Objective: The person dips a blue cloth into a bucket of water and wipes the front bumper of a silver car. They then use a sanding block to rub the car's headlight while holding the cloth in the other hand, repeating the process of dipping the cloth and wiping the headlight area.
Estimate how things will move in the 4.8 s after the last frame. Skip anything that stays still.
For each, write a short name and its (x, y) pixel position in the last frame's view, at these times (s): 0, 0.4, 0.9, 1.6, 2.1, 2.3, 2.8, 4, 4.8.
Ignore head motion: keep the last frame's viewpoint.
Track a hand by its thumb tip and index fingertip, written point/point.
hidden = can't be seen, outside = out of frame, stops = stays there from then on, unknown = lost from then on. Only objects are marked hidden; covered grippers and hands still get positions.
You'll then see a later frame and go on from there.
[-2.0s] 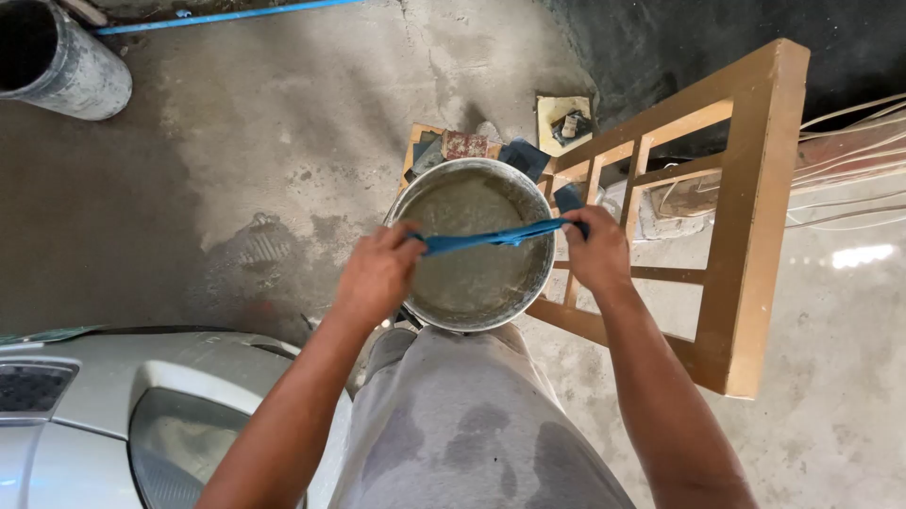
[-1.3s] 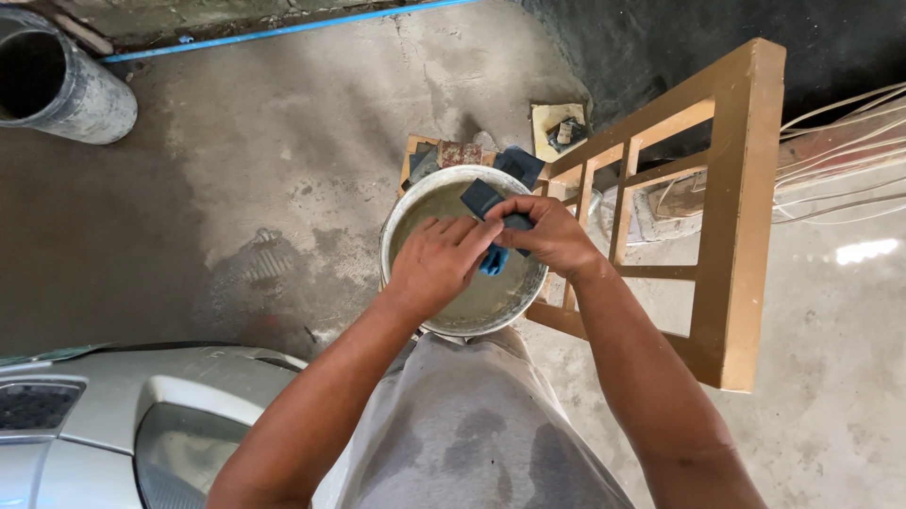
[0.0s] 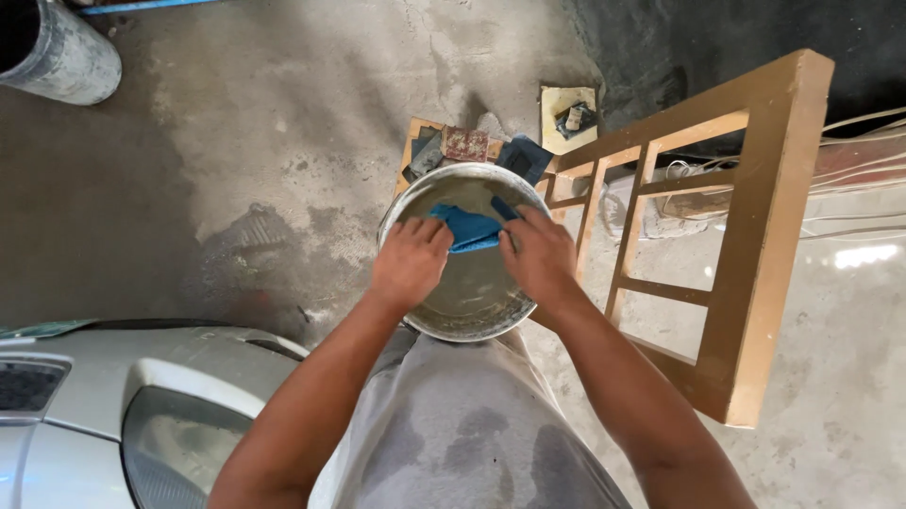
blue cloth: (469, 229) (453, 284) (469, 252) (421, 267) (380, 369) (331, 421) outside (243, 506) (216, 488)
dark sanding block: (504, 211) (491, 217) (473, 226) (464, 288) (376, 328) (334, 369) (276, 466) (247, 445) (228, 445)
left hand: (442, 249)/(443, 242) (441, 299)/(438, 303) (493, 256)/(478, 245) (416, 251)/(425, 244) (384, 359)/(385, 345) (332, 419)/(329, 411) outside outside/(260, 498) outside/(238, 476)
right hand: (503, 233)/(506, 227) (485, 289)/(483, 283) (472, 253)/(479, 248) (440, 255)/(433, 260) (385, 350)/(387, 341) (341, 393)/(338, 377) (291, 480)/(279, 472) (264, 449)/(239, 432) (246, 449)/(220, 438)

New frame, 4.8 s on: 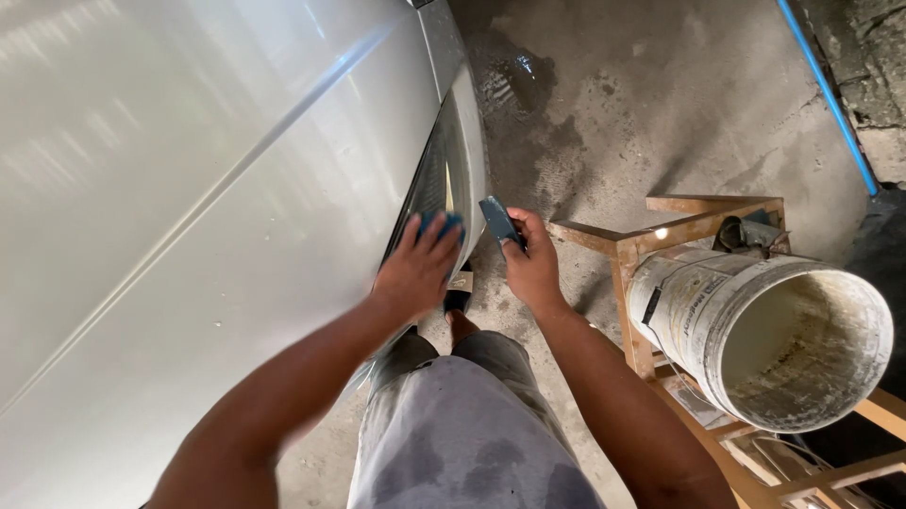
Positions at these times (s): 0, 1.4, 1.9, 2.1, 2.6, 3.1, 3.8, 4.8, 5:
blue cloth: (439, 229) (394, 218) (353, 157) stops
dark sanding block: (501, 223) (490, 220) (415, 273) (423, 214) (406, 267) (413, 246) (400, 266) (426, 181) (401, 262)
left hand: (449, 284)/(458, 243) (407, 254)/(407, 205) (375, 194)/(366, 139) stops
right hand: (505, 242)/(505, 213) (492, 241)/(496, 214) (415, 297)/(412, 272) (419, 241)/(420, 215) (399, 295)/(405, 258) (403, 269)/(419, 232) (387, 288)/(404, 246) (411, 201)/(433, 168) (391, 288)/(406, 248)

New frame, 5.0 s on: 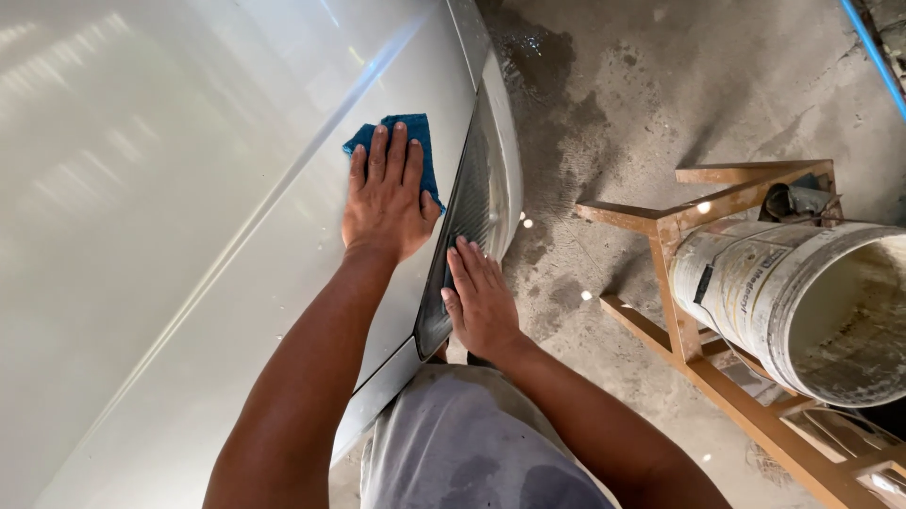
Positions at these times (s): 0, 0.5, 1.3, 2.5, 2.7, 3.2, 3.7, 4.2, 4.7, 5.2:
dark sanding block: (453, 260) (475, 199) (456, 251) (471, 212) (476, 156) (471, 169) (469, 197) (470, 173) (470, 178) (461, 198)
right hand: (446, 287)/(456, 245) (466, 228)/(478, 188) (448, 272)/(459, 231) (461, 236)/(476, 194) (467, 182)/(480, 147) (462, 189)/(478, 153) (460, 224)/(473, 184) (461, 195)/(479, 160) (458, 206)/(471, 172) (452, 215)/(466, 178)

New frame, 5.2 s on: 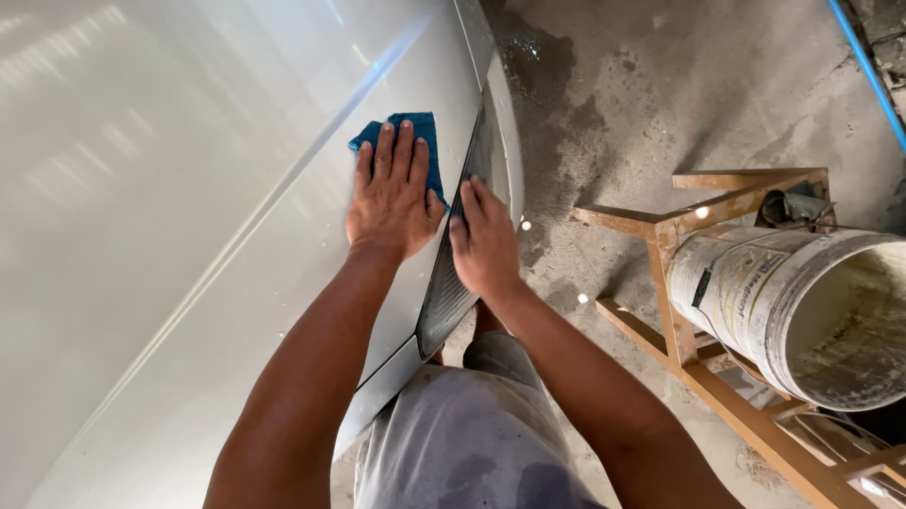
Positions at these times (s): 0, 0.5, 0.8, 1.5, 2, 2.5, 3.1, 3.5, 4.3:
dark sanding block: (464, 198) (469, 186) (471, 163) (468, 191) (466, 196) (471, 187) (484, 185) (486, 209) (485, 119)
right hand: (455, 215)/(470, 179) (455, 207)/(474, 172) (455, 179)/(475, 148) (454, 207)/(471, 176) (451, 219)/(475, 184) (441, 222)/(473, 172) (455, 220)/(487, 175) (459, 244)/(487, 197) (473, 132)/(489, 108)

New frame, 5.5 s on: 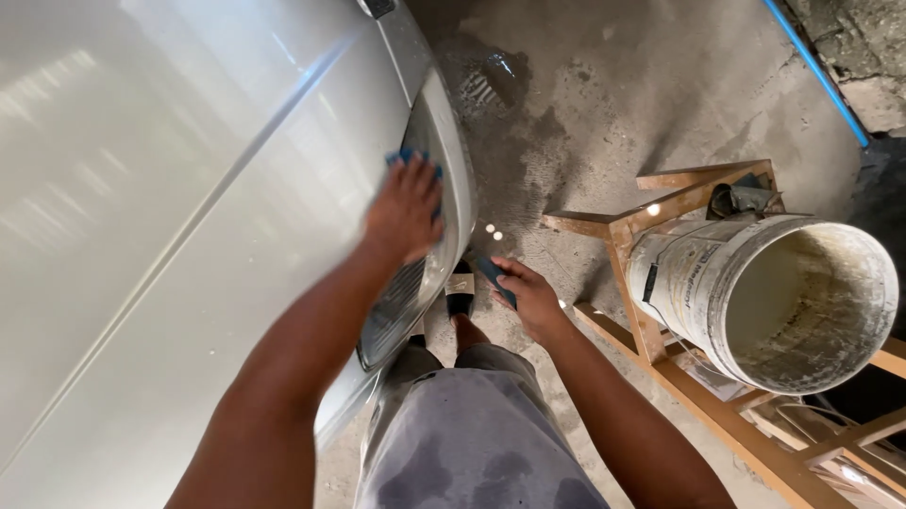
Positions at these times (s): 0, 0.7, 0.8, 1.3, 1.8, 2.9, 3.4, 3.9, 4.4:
blue cloth: (413, 173) (418, 156) (407, 120) (406, 269) (279, 279) stops
dark sanding block: (497, 279) (516, 273) (521, 274) (490, 243) (380, 314) (398, 255) (419, 222) (430, 215) (406, 228)
left hand: (443, 222)/(439, 179) (453, 205)/(446, 168) (447, 182)/(440, 145) (420, 322)/(426, 276) (309, 305)/(289, 256) stops
right hand: (502, 279)/(494, 263) (519, 276)/(511, 259) (524, 278)/(517, 260) (494, 254)/(490, 234) (359, 351)/(383, 299) (357, 303)/(397, 247) (373, 257)/(416, 213) (398, 242)/(436, 204) (369, 277)/(403, 223)

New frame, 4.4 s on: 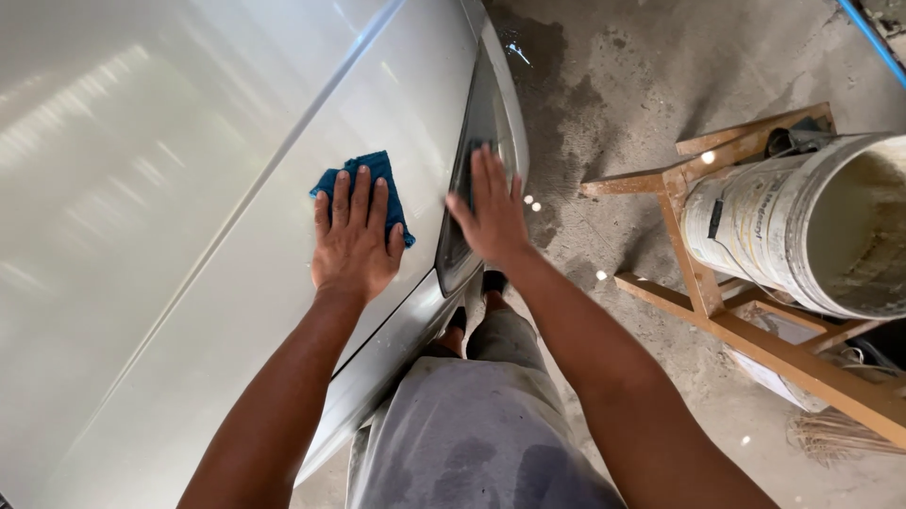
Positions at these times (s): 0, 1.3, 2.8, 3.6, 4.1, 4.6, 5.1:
dark sanding block: (480, 157) (499, 152) (461, 219) (494, 175) (475, 214) (472, 215) (492, 123)
right hand: (445, 204)/(474, 155) (463, 177)/(500, 144) (433, 268)/(462, 209) (455, 209)/(491, 165) (443, 259)/(475, 207) (444, 267)/(470, 205) (461, 157)/(494, 115)

